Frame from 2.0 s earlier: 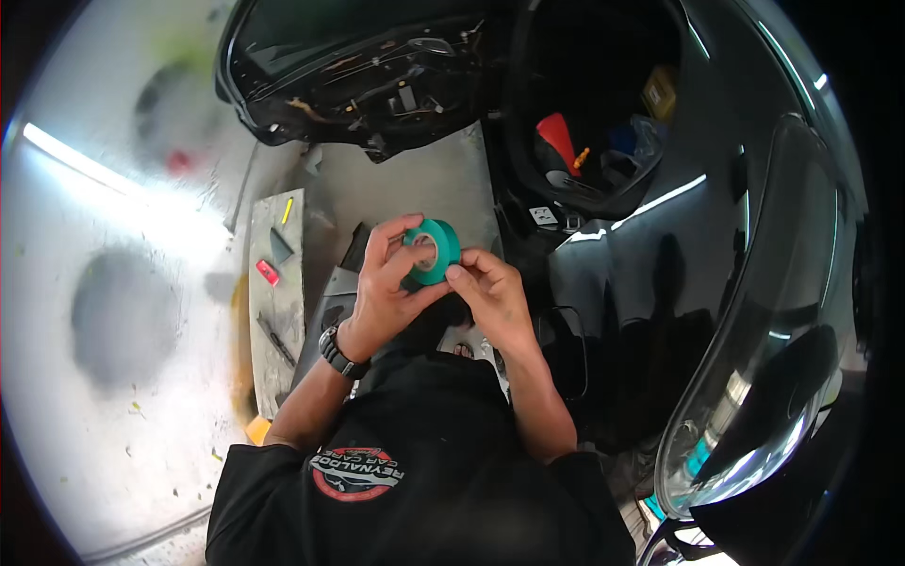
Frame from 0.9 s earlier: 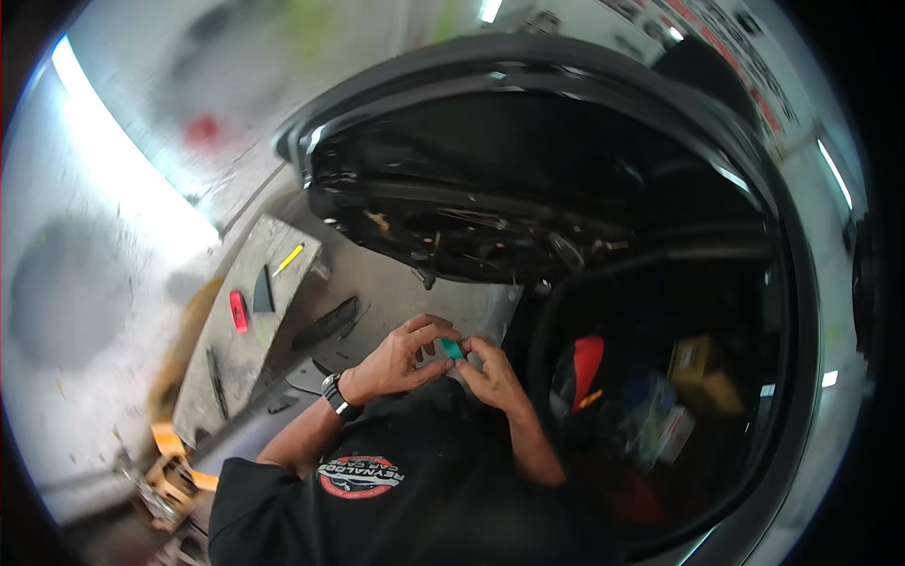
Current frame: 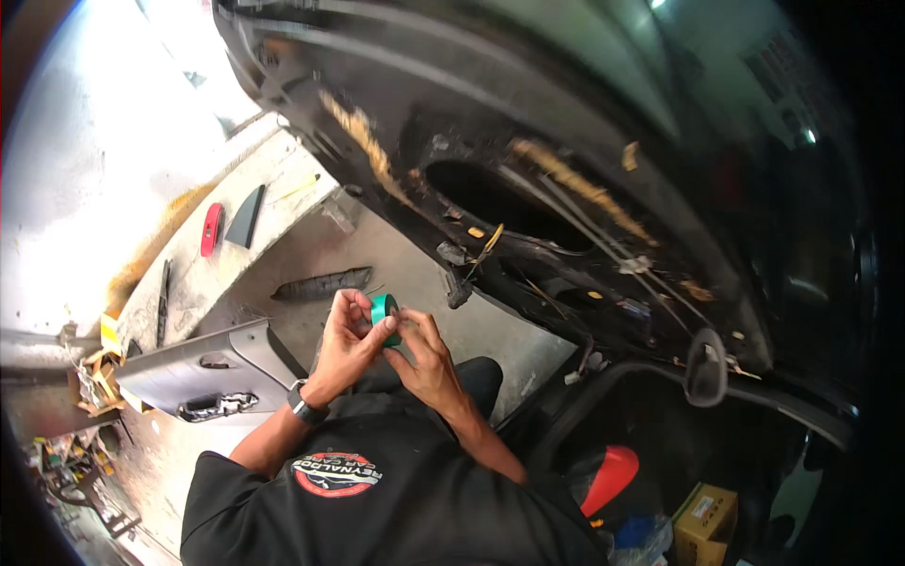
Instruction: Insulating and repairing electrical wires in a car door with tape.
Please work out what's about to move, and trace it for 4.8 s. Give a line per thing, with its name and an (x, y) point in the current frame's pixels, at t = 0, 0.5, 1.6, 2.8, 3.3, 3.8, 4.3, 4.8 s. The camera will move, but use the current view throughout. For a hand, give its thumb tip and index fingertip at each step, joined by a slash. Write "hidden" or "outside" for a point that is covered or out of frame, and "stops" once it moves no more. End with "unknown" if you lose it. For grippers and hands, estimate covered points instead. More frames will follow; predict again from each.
green electrical tape roll: (385, 318) (434, 317) (432, 346) (447, 347) (441, 344) (434, 345) stops
left hand: (393, 321)/(369, 307) (435, 345)/(420, 323) (418, 367)/(410, 358) (425, 363)/(421, 355) (416, 360)/(414, 353) (406, 349)/(404, 349) (418, 358)/(414, 351) (413, 360)/(410, 357)
right hand: (388, 353)/(393, 319) (424, 338)/(429, 319) (418, 363)/(428, 349) (432, 366)/(444, 353) (426, 362)/(436, 347) (423, 365)/(430, 350) stops

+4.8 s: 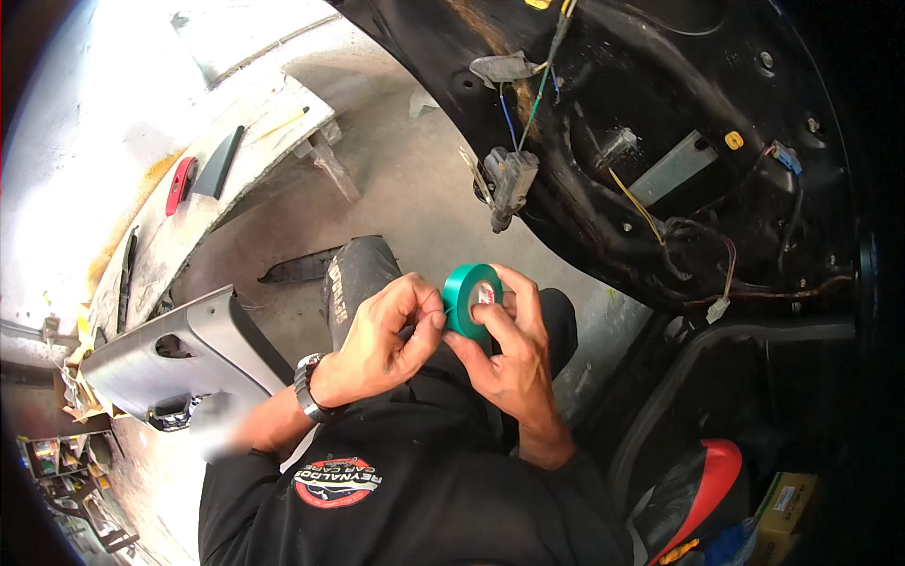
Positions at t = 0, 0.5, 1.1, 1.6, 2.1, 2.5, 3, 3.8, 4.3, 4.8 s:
green electrical tape roll: (472, 301) (484, 329) (592, 266) (565, 152) (545, 125) (545, 118) (540, 115) (548, 171) (509, 153) (510, 137)
door wire bundle with lock actuator: (537, 99) (537, 99) (535, 96) (531, 98) (531, 94) (533, 89) (526, 87) (530, 89) (525, 89) (519, 86)
left hand: (436, 322)/(432, 316) (472, 320)/(473, 306) (531, 148)/(520, 106) (516, 132)/(513, 101) (528, 130)/(531, 123) (528, 109)/(530, 121) (519, 98)/(516, 114) (512, 109)/(509, 119) (501, 103)/(494, 111) (493, 94)/(489, 105)
right hand: (449, 339)/(468, 311) (474, 325)/(479, 291) (598, 242)/(585, 237) (560, 126)/(557, 124) (555, 122)/(558, 128) (558, 114)/(562, 115) (551, 110)/(560, 122) (527, 140)/(532, 136) (499, 159)/(505, 117) (506, 138)/(505, 127)

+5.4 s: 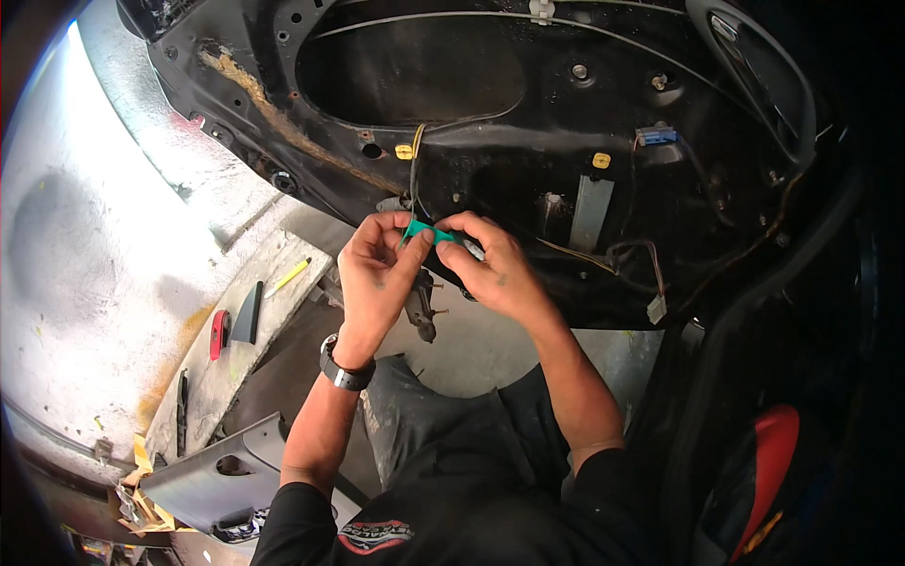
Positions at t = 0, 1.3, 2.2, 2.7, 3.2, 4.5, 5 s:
green electrical tape roll: (455, 245) (418, 252) (391, 239) (319, 244) (339, 246) (518, 253) (477, 247)
door wire bundle with lock actuator: (416, 215) (400, 212) (408, 211) (394, 214) (405, 219) (463, 217) (421, 203)
left hand: (426, 236)/(413, 222) (388, 240)/(386, 251) (388, 241)/(386, 239) (307, 253)/(299, 240) (341, 251)/(301, 232) (461, 227)/(472, 226) (424, 217)/(416, 220)
right hand: (442, 249)/(444, 232) (395, 227)/(390, 232) (393, 222)/(390, 201) (436, 244)/(437, 233) (345, 248)/(349, 219) (550, 287)/(529, 255) (481, 270)/(488, 236)

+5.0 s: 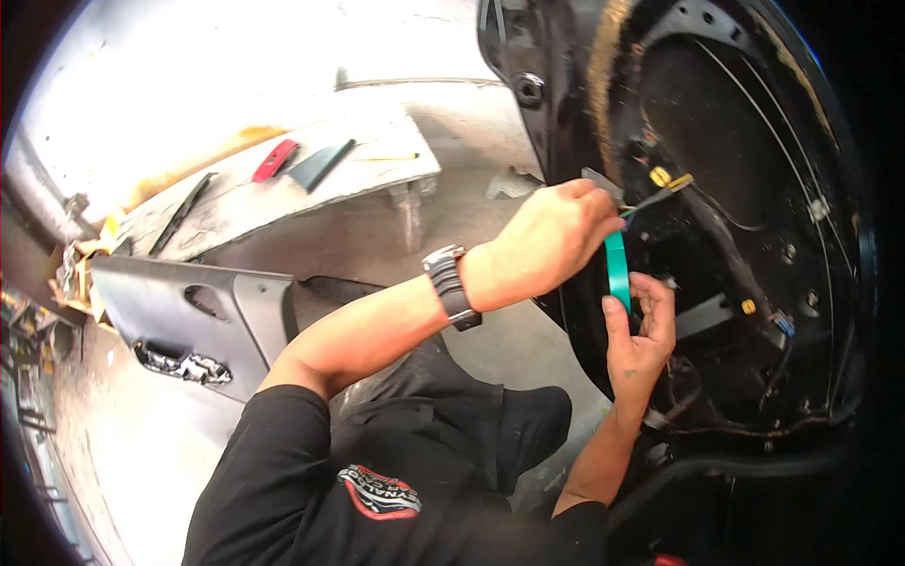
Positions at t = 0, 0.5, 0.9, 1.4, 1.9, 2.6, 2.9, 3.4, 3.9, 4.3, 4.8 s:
green electrical tape roll: (618, 280) (606, 269) (595, 259) (578, 244) (570, 259) (572, 273) (571, 272) (570, 252) (556, 239) (558, 234) (560, 265)
yellow utility knife: (392, 156) (392, 156) (389, 160) (433, 312) (623, 334) (621, 288) (617, 281) hidden hidden hidden (650, 338)
door wire bundle with lock actuator: (622, 215) (652, 216) (667, 241) (607, 209) (587, 203) (598, 215) (602, 217) (601, 213) (587, 198) (588, 193) (592, 206)
left hand: (616, 228)/(605, 222) (618, 255)/(617, 237) (630, 281)/(630, 261) (585, 217)/(585, 205) (562, 228)/(574, 207) (562, 235)/(581, 220) (571, 235)/(585, 223) (578, 220)/(586, 210) (565, 208)/(569, 199) (567, 207)/(571, 200) (569, 222)/(576, 211)
right hand: (608, 301)/(632, 279) (465, 283)/(471, 270) (382, 162)/(379, 154) (421, 317)/(425, 307) (606, 333)/(615, 311) (613, 293)/(611, 283) (607, 291)/(610, 290) (593, 277)/(599, 273) (587, 267)/(596, 255) (576, 275)/(590, 252) (619, 334)/(631, 336)

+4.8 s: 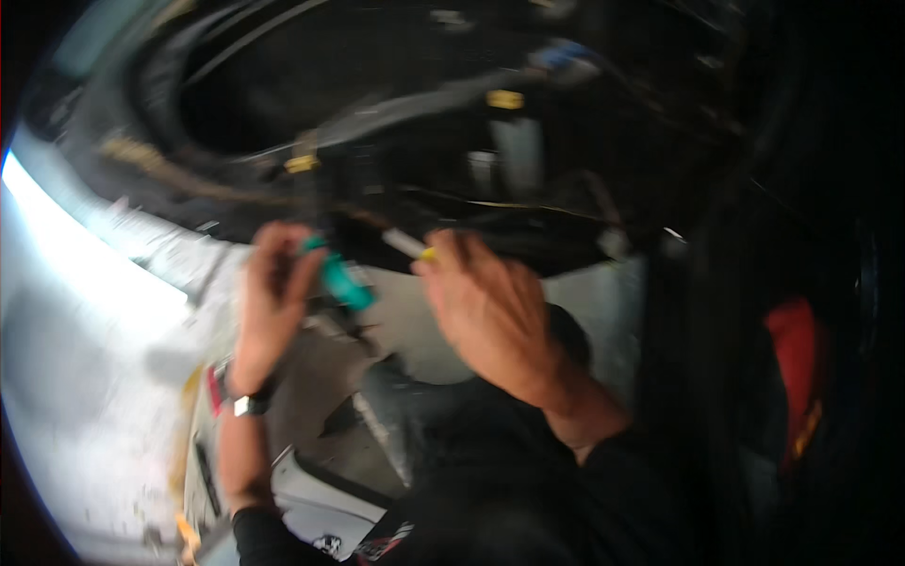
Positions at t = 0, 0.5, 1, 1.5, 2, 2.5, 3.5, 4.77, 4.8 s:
green electrical tape roll: (346, 283) (305, 289) (355, 283) (338, 283) (385, 287) (794, 243) hidden hidden hidden
yellow utility knife: (427, 255) (786, 262) hidden hidden hidden (818, 369) hidden hidden hidden
door wire bundle with lock actuator: (311, 226) (271, 236) (312, 228) (308, 238) (323, 234) (283, 249) (318, 247) stops
left hand: (314, 256)/(307, 246) (276, 258)/(271, 257) (322, 256)/(315, 244) (320, 265)/(313, 253) (341, 259)/(331, 251) (292, 268)/(289, 263) (323, 282)/(317, 255) (313, 266)/(318, 277) (314, 266)/(319, 278)
right hand: (427, 270)/(442, 255) (787, 267)/(790, 274) (827, 301)/(820, 285) (332, 309)/(347, 292) (365, 314)/(388, 301) (731, 250)/(752, 250) (332, 267)/(326, 263) (325, 261)/(329, 259) (325, 261)/(329, 259)

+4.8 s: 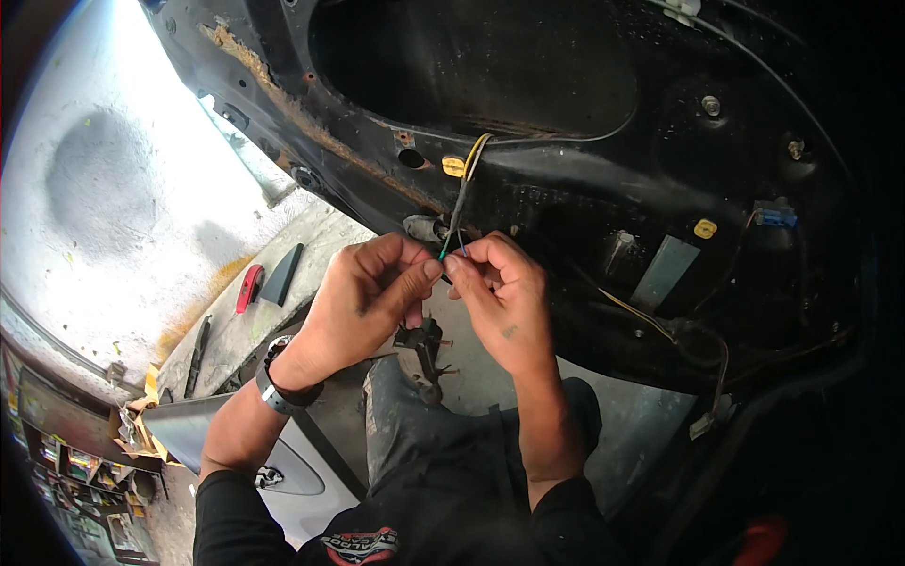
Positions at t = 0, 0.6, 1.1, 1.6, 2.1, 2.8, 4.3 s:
door wire bundle with lock actuator: (447, 250) (474, 257) (468, 263) (491, 256) (479, 249) (489, 253) (478, 252)
left hand: (435, 269)/(432, 280) (449, 283)/(455, 280) (454, 297)/(454, 274) (470, 286)/(475, 283) (469, 282)/(481, 284) (472, 289)/(474, 273) (473, 280)/(486, 278)
right hand: (447, 265)/(452, 265) (468, 262)/(472, 256) (440, 310)/(474, 292) (497, 282)/(504, 291) (480, 259)/(487, 268) (500, 264)/(499, 260) (480, 262)/(491, 263)

